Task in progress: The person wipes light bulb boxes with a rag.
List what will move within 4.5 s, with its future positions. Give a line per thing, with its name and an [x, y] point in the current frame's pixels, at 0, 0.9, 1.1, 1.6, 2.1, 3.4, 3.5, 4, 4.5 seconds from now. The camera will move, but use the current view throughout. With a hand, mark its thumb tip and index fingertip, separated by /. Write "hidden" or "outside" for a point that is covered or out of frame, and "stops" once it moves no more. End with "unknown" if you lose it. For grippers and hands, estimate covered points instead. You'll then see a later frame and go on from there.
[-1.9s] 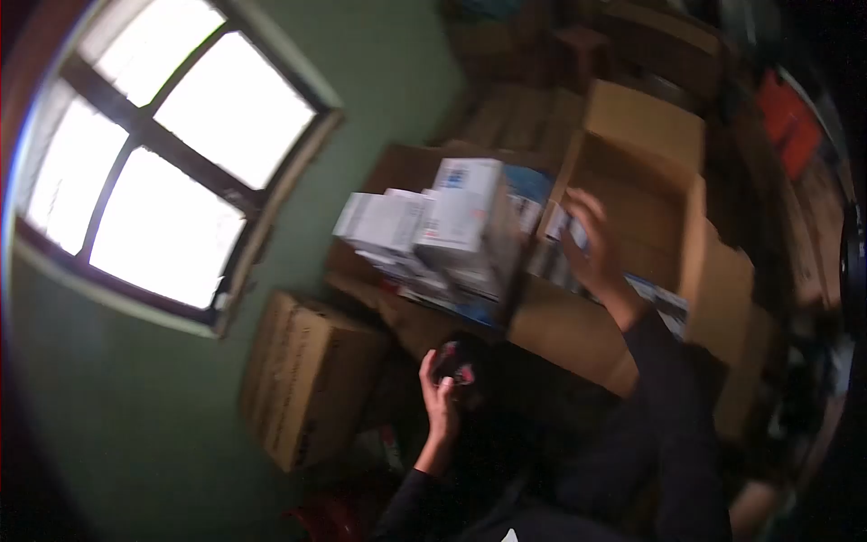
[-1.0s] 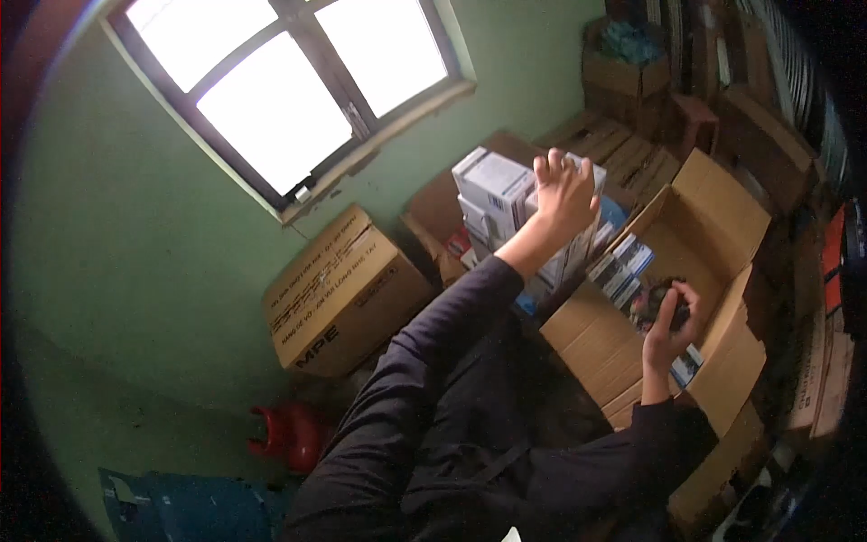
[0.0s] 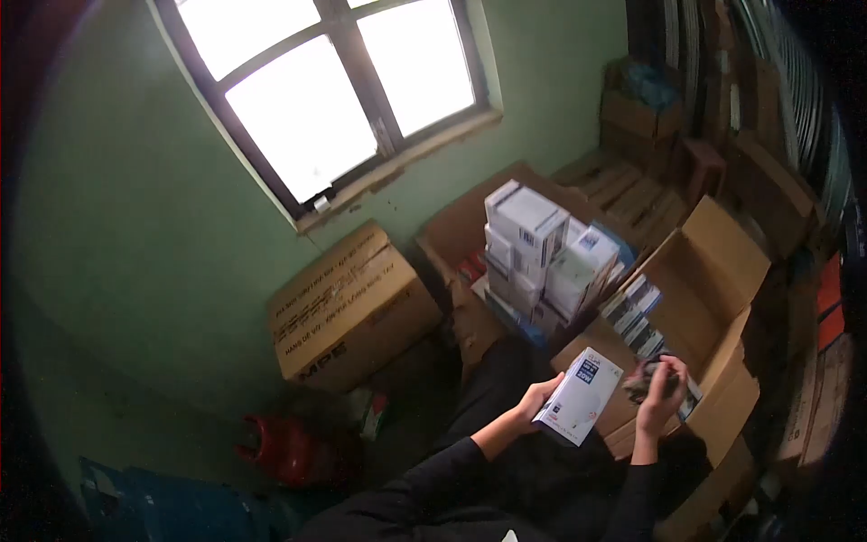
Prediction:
dark red patterned rag: [648, 382] [538, 415] [566, 408] [538, 423] [572, 396] [579, 390] [577, 389] [549, 356] [584, 386]
white LED bulb box: [580, 396] [537, 396] [547, 418] [531, 400] [536, 415] [530, 425] [532, 429] [546, 417] [566, 421]
left hand: [561, 372]/[585, 381] [519, 382]/[543, 382] [531, 394]/[550, 399] [511, 381]/[542, 380] [522, 385]/[545, 385] [537, 382]/[557, 396] [534, 383]/[555, 395] [542, 360]/[551, 363] [572, 404]/[581, 373]
right hand: [665, 366]/[662, 361] [541, 411]/[549, 405] [559, 397]/[569, 396] [537, 415]/[545, 409] [567, 389]/[575, 386] [607, 395]/[580, 382] [613, 400]/[585, 387] [596, 406]/[571, 392] [601, 401]/[592, 383]

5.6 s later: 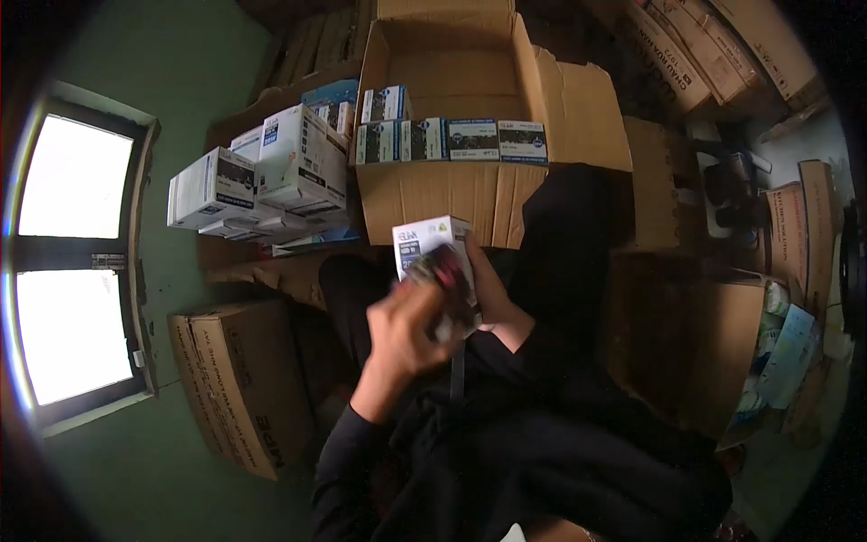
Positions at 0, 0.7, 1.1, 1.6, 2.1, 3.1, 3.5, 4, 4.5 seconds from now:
dark red patterned rag: [440, 282] [450, 298] [357, 273] hidden hidden [428, 265] [435, 262] [394, 324] [396, 310]
white LED bulb box: [433, 268] [438, 276] [451, 290] [425, 306] [425, 308] [411, 291] [414, 290] [404, 293] [411, 300]
left hand: [436, 308]/[436, 296] [438, 320]/[441, 290] [351, 271]/[357, 262] [395, 278]/[415, 266] [412, 288]/[425, 277] [363, 281]/[406, 260] [360, 287]/[404, 262] [361, 285]/[401, 261] [372, 286]/[411, 268]
right hand: [466, 234]/[423, 243] [474, 238]/[434, 249] [471, 241]/[426, 247] [443, 253]/[404, 267] [435, 260]/[407, 276] [420, 269]/[422, 237] [423, 262]/[428, 254] [389, 334]/[388, 318] [390, 320]/[390, 302]

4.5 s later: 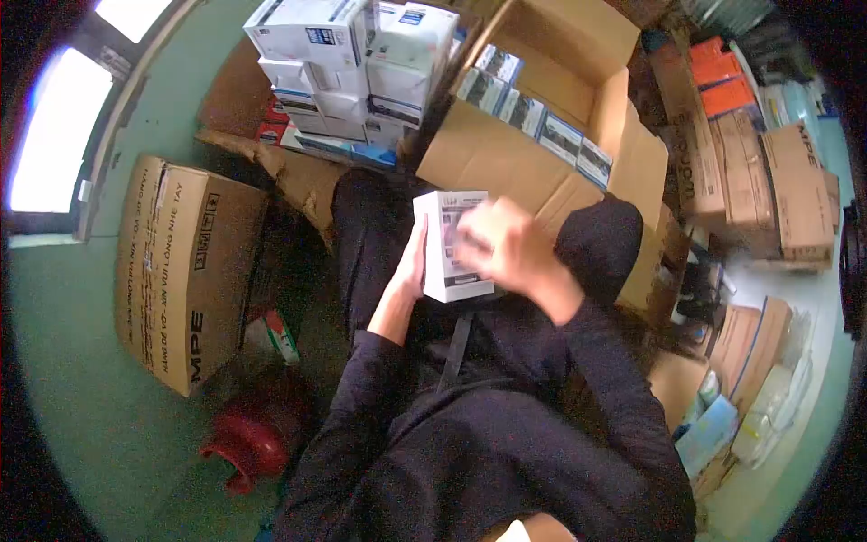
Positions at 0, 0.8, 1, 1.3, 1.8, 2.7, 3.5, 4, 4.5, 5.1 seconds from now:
dark red patterned rag: [467, 244] [438, 281] [500, 286] [466, 253] [404, 195] [487, 251] [487, 197] [512, 263] [541, 290] [533, 194]
white LED bulb box: [452, 245] [447, 242] [414, 229] [446, 240] [469, 229] [467, 230] [478, 256] [488, 218] [522, 211] [524, 217]
left hand: [422, 213]/[463, 215] [412, 207]/[445, 194] [363, 216]/[414, 198] [387, 226]/[422, 206] [445, 193]/[428, 169] [478, 245]/[472, 238] [495, 201]/[486, 191] [509, 276]/[501, 265] [522, 279]/[524, 275] [519, 209]/[524, 207]
right hand: [457, 252]/[464, 234] [436, 307]/[440, 283] [488, 286]/[503, 275] [489, 190]/[438, 199] [526, 203]/[481, 170] [496, 207]/[474, 192] [497, 212]/[476, 202] [523, 199]/[493, 190] [564, 201]/[526, 183] [559, 202]/[519, 180]

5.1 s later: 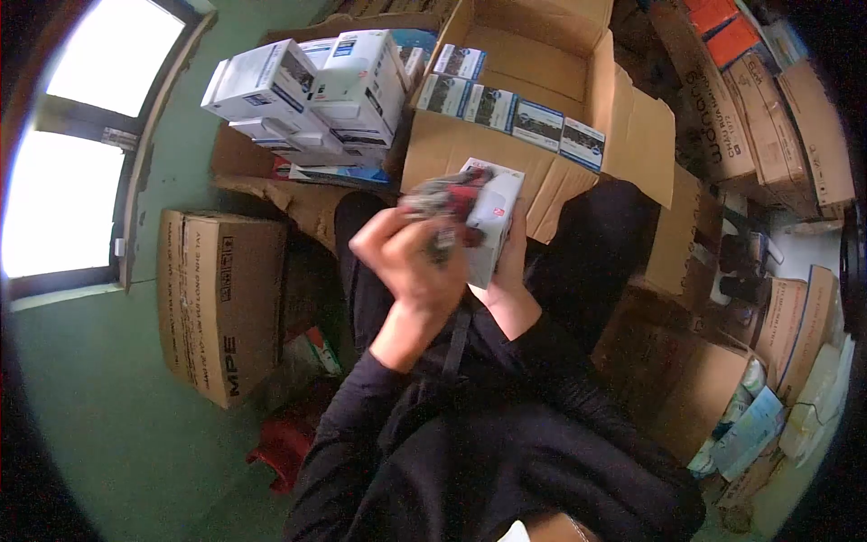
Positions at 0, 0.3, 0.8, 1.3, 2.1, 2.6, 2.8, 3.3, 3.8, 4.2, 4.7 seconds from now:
dark red patterned rag: [447, 206] [473, 280] [415, 215] [445, 170] [442, 244] [393, 237] [385, 235] [363, 244] [370, 233] [370, 233] [405, 228]
white LED bulb box: [488, 221] [507, 202] [439, 295] [433, 238] [441, 267] [436, 285] [440, 278] [533, 30] [502, 70] stops
left hand: [442, 223]/[429, 224] [472, 287]/[464, 278] [395, 214]/[400, 200] [450, 259]/[404, 202] [457, 277]/[430, 218] [423, 313]/[431, 231] [446, 299]/[426, 231] [335, 243]/[333, 219] [342, 235]/[335, 210] [347, 236]/[335, 209] [376, 218]/[382, 193]
right hand: [526, 198]/[477, 183] [560, 188]/[515, 170] [466, 257]/[426, 224] [439, 236]/[452, 190] [433, 250]/[436, 233] [490, 227]/[433, 214] [439, 300]/[429, 205] [565, 22]/[589, 5] [493, 69]/[502, 41] [498, 74]/[512, 49] [392, 266]/[367, 227]

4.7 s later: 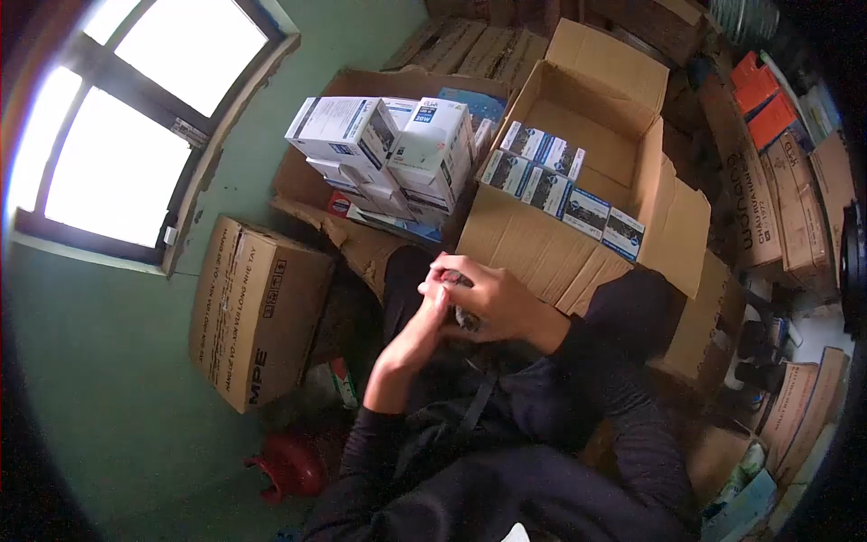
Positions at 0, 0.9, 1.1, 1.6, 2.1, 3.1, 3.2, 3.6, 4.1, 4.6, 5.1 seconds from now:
dark red patterned rag: [461, 298] [515, 262] [517, 269] [522, 289] [458, 323] [455, 319] [467, 315] [446, 348] [480, 293] [452, 335] [435, 294]
white LED bulb box: [348, 131] [370, 190] [463, 272] [471, 310] [472, 309] [455, 302] [467, 305] [459, 304] [477, 324] [458, 308] [452, 333]
left hand: [437, 285]/[443, 261] [336, 240]/[313, 161] [421, 320]/[413, 246] [439, 314]/[459, 303] [434, 303]/[461, 298] [418, 300]/[446, 290] [428, 302]/[453, 296] [421, 300]/[451, 294] [436, 305]/[468, 300] [417, 302]/[451, 291] [401, 320]/[438, 295]
right hand: [443, 329]/[429, 293] [498, 250]/[503, 197] [468, 299]/[467, 234] [533, 267]/[524, 244] [458, 322]/[471, 323] [450, 325]/[468, 310] [459, 309]/[473, 299] [450, 346]/[444, 338] [480, 284]/[484, 280] [456, 337]/[456, 330] [477, 297]/[474, 278]

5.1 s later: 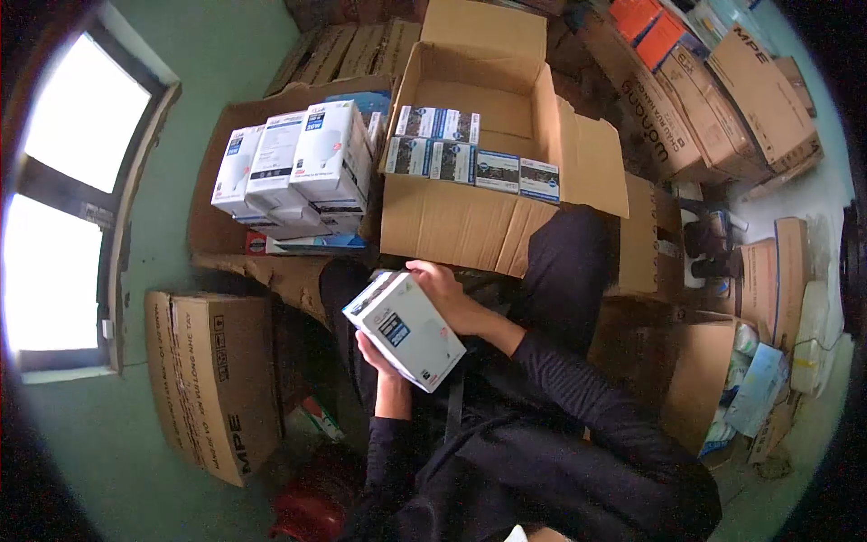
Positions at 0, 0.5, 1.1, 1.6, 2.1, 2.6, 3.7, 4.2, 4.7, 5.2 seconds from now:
dark red patterned rag: [374, 294] [348, 265] [384, 254] [429, 313] [388, 281] [389, 275] [440, 249] [442, 271] [421, 277] [413, 281]
white LED bulb box: [405, 329] [415, 298] [439, 310] [445, 289] [443, 302] [436, 331] [429, 315] [420, 310] [432, 317] [414, 314]
left hand: [352, 333]/[378, 296] [382, 286]/[374, 270] [408, 277]/[387, 265] [442, 328]/[428, 324] [401, 289]/[396, 290] [358, 273]/[394, 265] [355, 294]/[390, 265] [365, 284]/[393, 271] [399, 291]/[411, 268] [362, 290]/[384, 268]
right hand: [417, 282]/[408, 267] [453, 267]/[422, 251] [451, 268]/[421, 256] [460, 260]/[446, 237] [453, 272]/[447, 243] [447, 301]/[418, 274] [426, 279]/[430, 263] [443, 288]/[449, 252] [425, 291]/[432, 266] [418, 288]/[423, 274]

